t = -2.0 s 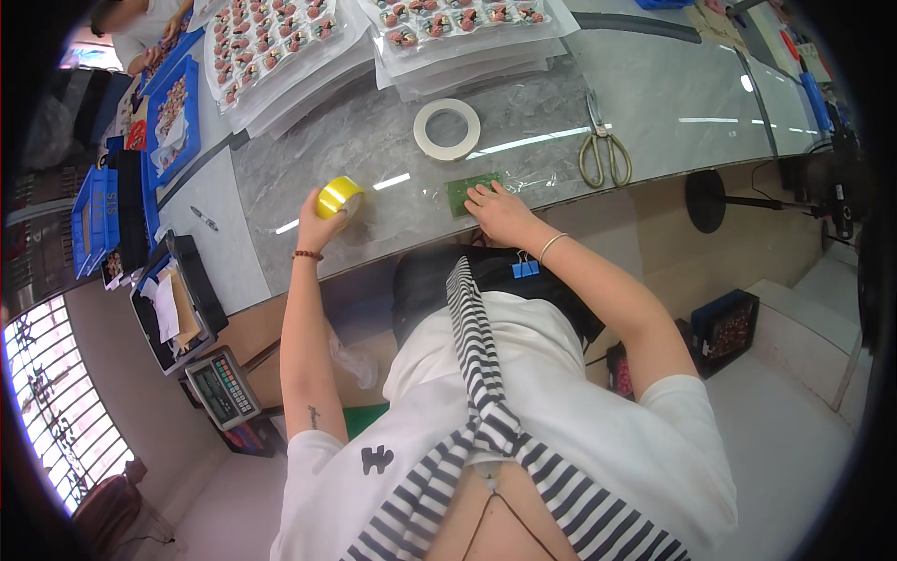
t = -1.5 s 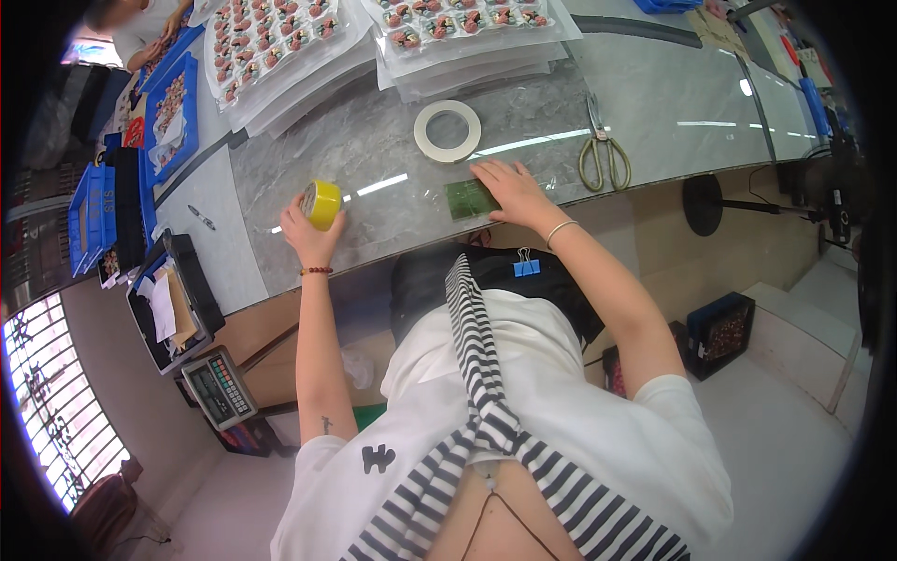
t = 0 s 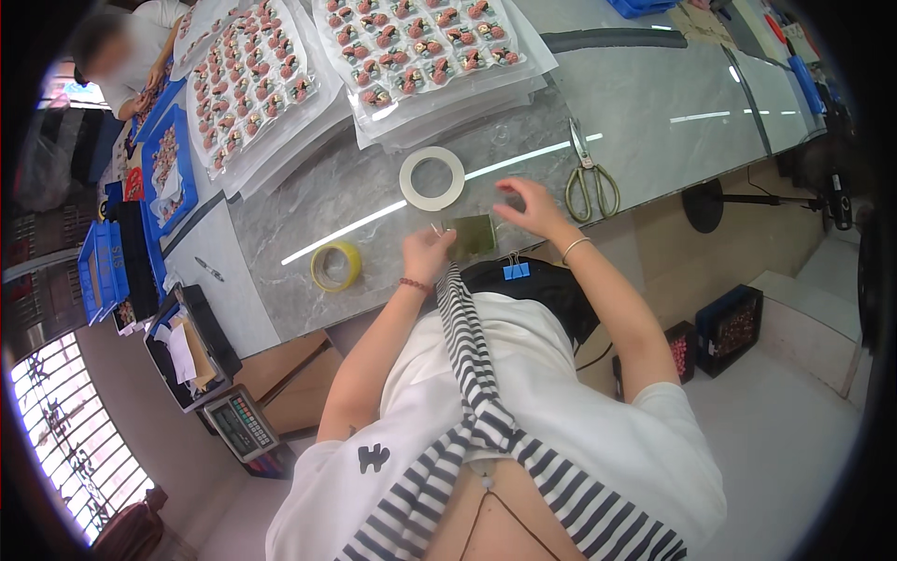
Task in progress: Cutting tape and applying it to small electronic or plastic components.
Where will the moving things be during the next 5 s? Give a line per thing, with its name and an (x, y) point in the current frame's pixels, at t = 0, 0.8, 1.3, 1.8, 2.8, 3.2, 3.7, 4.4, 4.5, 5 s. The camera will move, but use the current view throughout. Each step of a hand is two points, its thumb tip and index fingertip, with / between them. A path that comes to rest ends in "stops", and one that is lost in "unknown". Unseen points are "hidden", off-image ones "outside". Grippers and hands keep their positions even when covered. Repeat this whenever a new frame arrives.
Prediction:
green translucent rectangular plate: (468, 236) (441, 195) (433, 221) (501, 360) (488, 349) (441, 291) (424, 283) (414, 291) (408, 290) (395, 289)
piece of clear tape: hidden hidden hidden hidden (492, 348) (530, 256) (574, 248) (545, 253) (542, 268) (548, 276)
left hand: (453, 236)/(450, 239) (404, 204)/(406, 211) (385, 242)/(394, 237) (449, 393)/(458, 385) (428, 353)/(439, 357) (397, 327)/(390, 318) (363, 303)/(376, 274) (354, 313)/(357, 314) (352, 315)/(352, 316) (322, 299)/(334, 287)
right hand: (501, 212)/(504, 186) (532, 198)/(488, 223) (507, 188)/(454, 200) (549, 309)/(496, 313) (521, 370)/(518, 355) (553, 234)/(539, 233) (641, 238)/(624, 230) (574, 249)/(591, 225) (564, 242)/(588, 227) (615, 283)/(592, 272)

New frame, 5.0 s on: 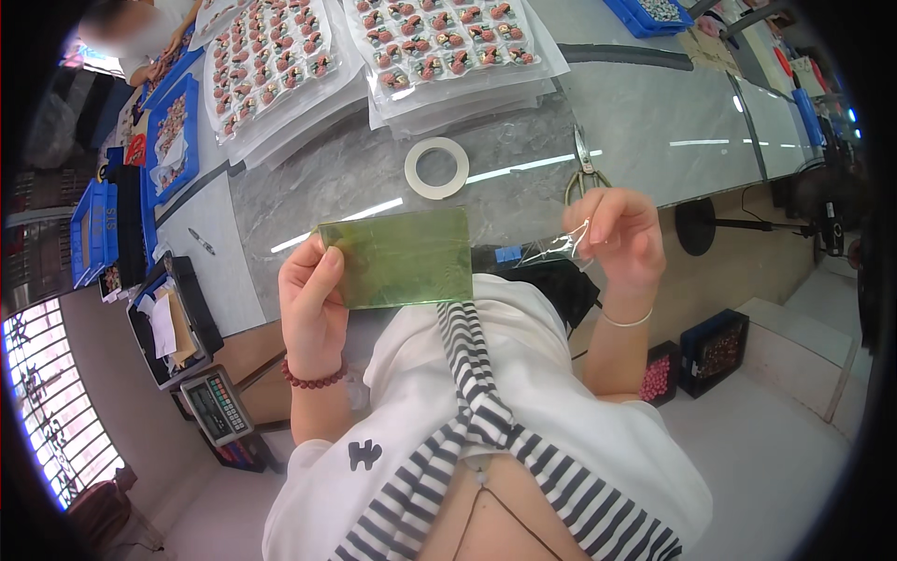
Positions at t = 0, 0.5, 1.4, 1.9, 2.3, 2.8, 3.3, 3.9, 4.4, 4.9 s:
white foam tape roll: (437, 167) (437, 167) (437, 167) (437, 167) (437, 167) (437, 167) (437, 167) (437, 167) (435, 165) (447, 197)
green translucent rectangular plate: (398, 258) (406, 269) (502, 343) (484, 334) (489, 344) (486, 340) (499, 290) (500, 199) (494, 215) (490, 212)
left hand: (326, 254)/(340, 243) (330, 259)/(348, 243) (445, 327)/(441, 311) (452, 324)/(444, 283) (405, 409)/(420, 376) (443, 387)/(454, 314) (450, 315)/(456, 276) (431, 209)/(435, 191) (442, 199)/(438, 185) (469, 246)/(468, 201)
right hand: (622, 253)/(600, 242) (576, 216)/(582, 160) (498, 289)/(529, 201) (520, 358)/(502, 354) (526, 364)/(506, 362) (506, 378)/(514, 369) (511, 310)/(544, 284) (526, 191)/(523, 197) (519, 207)/(534, 206) (495, 210)/(500, 190)

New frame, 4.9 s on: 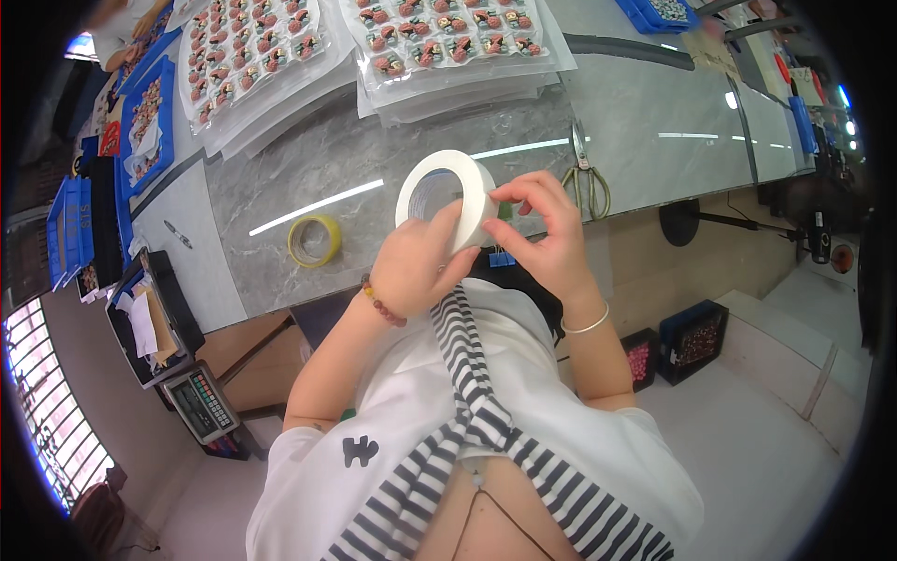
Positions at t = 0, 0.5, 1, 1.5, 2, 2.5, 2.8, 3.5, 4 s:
white foam tape roll: (444, 201) (443, 210) (380, 199) (378, 209) (380, 207) (378, 210) (378, 210) (394, 198) (413, 212)
white foam tape piece: hidden (478, 224) (541, 232) (481, 199) stops
left hand: (467, 254)/(466, 206) (453, 242)/(454, 213) (381, 204)/(390, 207) (404, 238)/(398, 218) (402, 239)/(397, 213) (464, 231)/(481, 204) (453, 224)/(468, 200) (409, 235)/(404, 209) (451, 263)/(435, 227)
right hand: (498, 219)/(503, 198) (515, 212)/(524, 180) (566, 235)/(572, 225) (506, 210)/(490, 198) (507, 215)/(495, 198) (529, 204)/(521, 174) (519, 217)/(494, 198) (486, 194)/(477, 171) (474, 237)/(478, 230)

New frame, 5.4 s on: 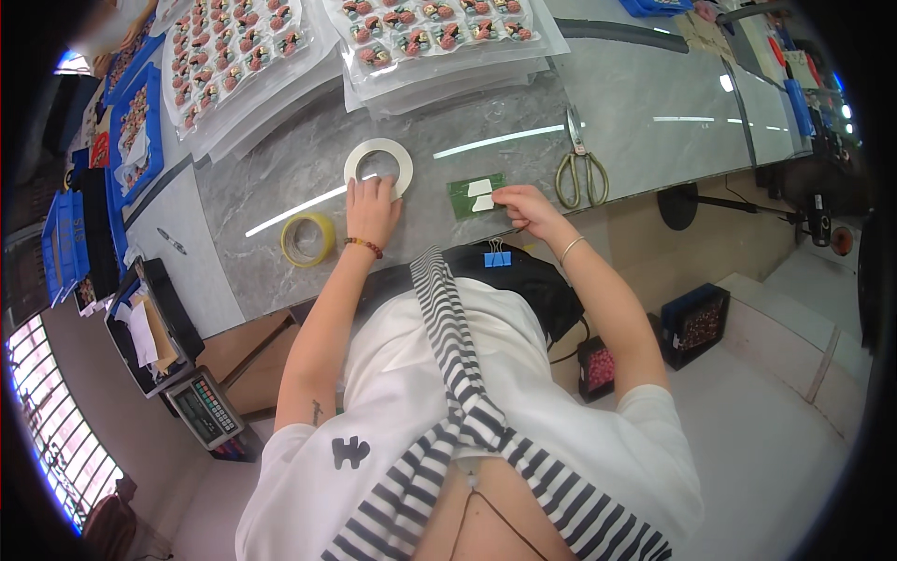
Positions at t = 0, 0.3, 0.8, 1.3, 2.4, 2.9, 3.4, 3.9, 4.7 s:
left hand: (400, 201)/(393, 180) (435, 209)/(442, 192) (456, 224)/(469, 204) (464, 219)/(462, 202) (489, 208)/(484, 199) (458, 207)/(460, 179) (453, 220)/(460, 194) (453, 221)/(460, 195) (455, 220)/(476, 196)
right hand: (499, 199)/(495, 201) (495, 198)/(494, 201) (492, 198)/(489, 200) (500, 192)/(497, 193) (515, 200)/(515, 189) (499, 208)/(499, 212) (490, 206)/(489, 209) stops

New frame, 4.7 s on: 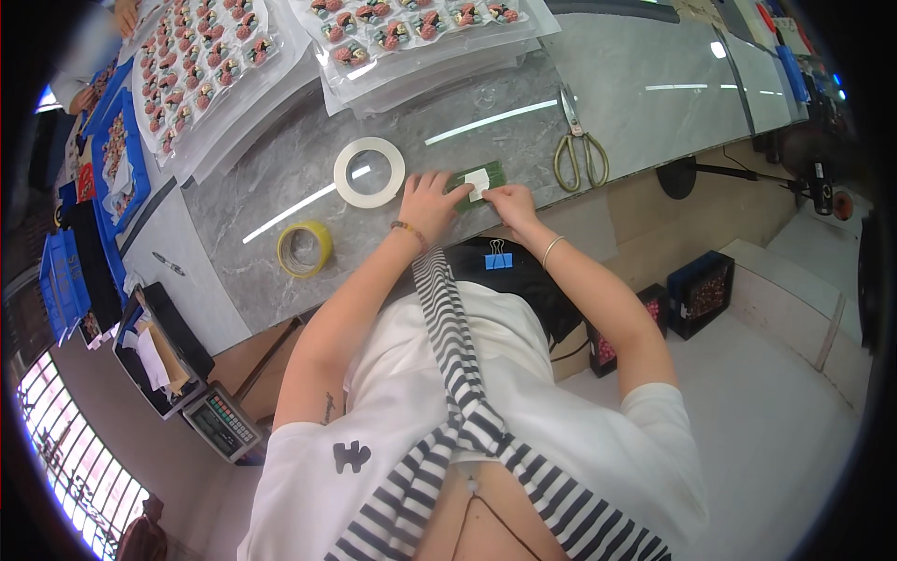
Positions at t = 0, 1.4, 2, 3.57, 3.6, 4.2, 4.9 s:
green translucent rectangular plate: (476, 185) (476, 185) (476, 185) (479, 479) (479, 477) (478, 469) (459, 509)
white foam tape piece: (476, 177) (476, 177) (476, 177) (493, 488) (492, 487) (491, 480) (480, 524)
white foam tape piece: (476, 192) (473, 194) (473, 194) (478, 422) (477, 421) (478, 418) (472, 464)
left hand: (453, 214)/(472, 187) (447, 216)/(466, 195) (447, 215)/(459, 196) (269, 358)/(546, 367) (271, 358)/(546, 368) (271, 360)/(550, 359) (356, 543)/(553, 351)
right hand: (485, 195)/(487, 200) (502, 206)/(478, 187) (486, 216)/(474, 178) (530, 365)/(528, 374) (531, 366)/(529, 376) (532, 368)/(547, 382) (627, 216)/(622, 206)

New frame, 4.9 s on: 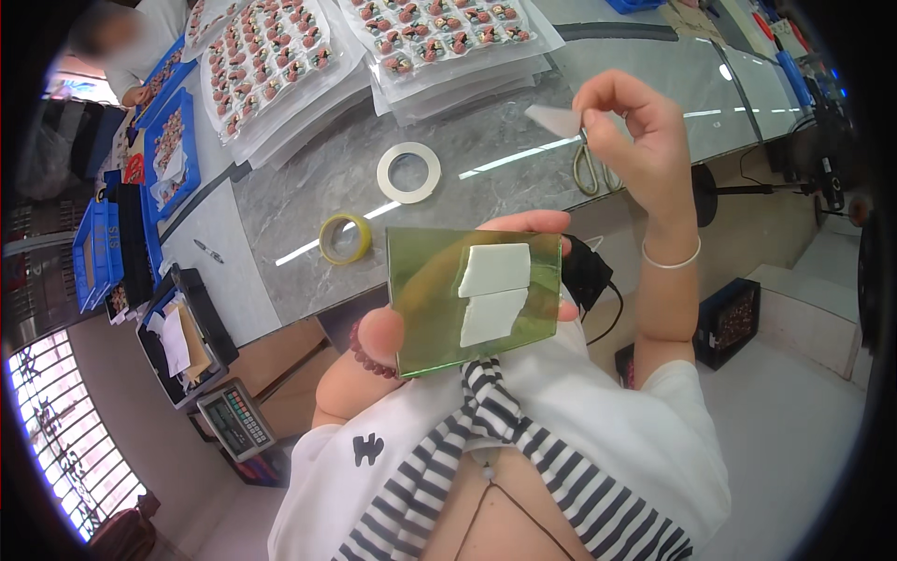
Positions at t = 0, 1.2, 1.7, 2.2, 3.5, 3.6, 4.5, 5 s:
green translucent rectangular plate: (475, 296) (458, 250) (448, 247) (448, 249) (455, 249) stops
white foam tape piece: (496, 269) (466, 213) (455, 212) (456, 212) stops
white foam tape piece: (492, 317) (490, 254) (480, 251) (482, 248) (486, 249) stops
white tape backing paper: (555, 119) (468, 129) stops
left hand: (353, 317)/(564, 233) (427, 351)/(465, 162) (423, 351)/(463, 159) (415, 329)/(463, 156) (430, 323)/(466, 160) (425, 336)/(466, 159) unknown
right hand: (599, 116)/(595, 112) (526, 289)/(527, 268) (523, 302)/(512, 277) (526, 265)/(510, 266) (525, 259)/(518, 264) (528, 257)/(513, 262) (529, 269)/(518, 265) (523, 270)/(516, 266)

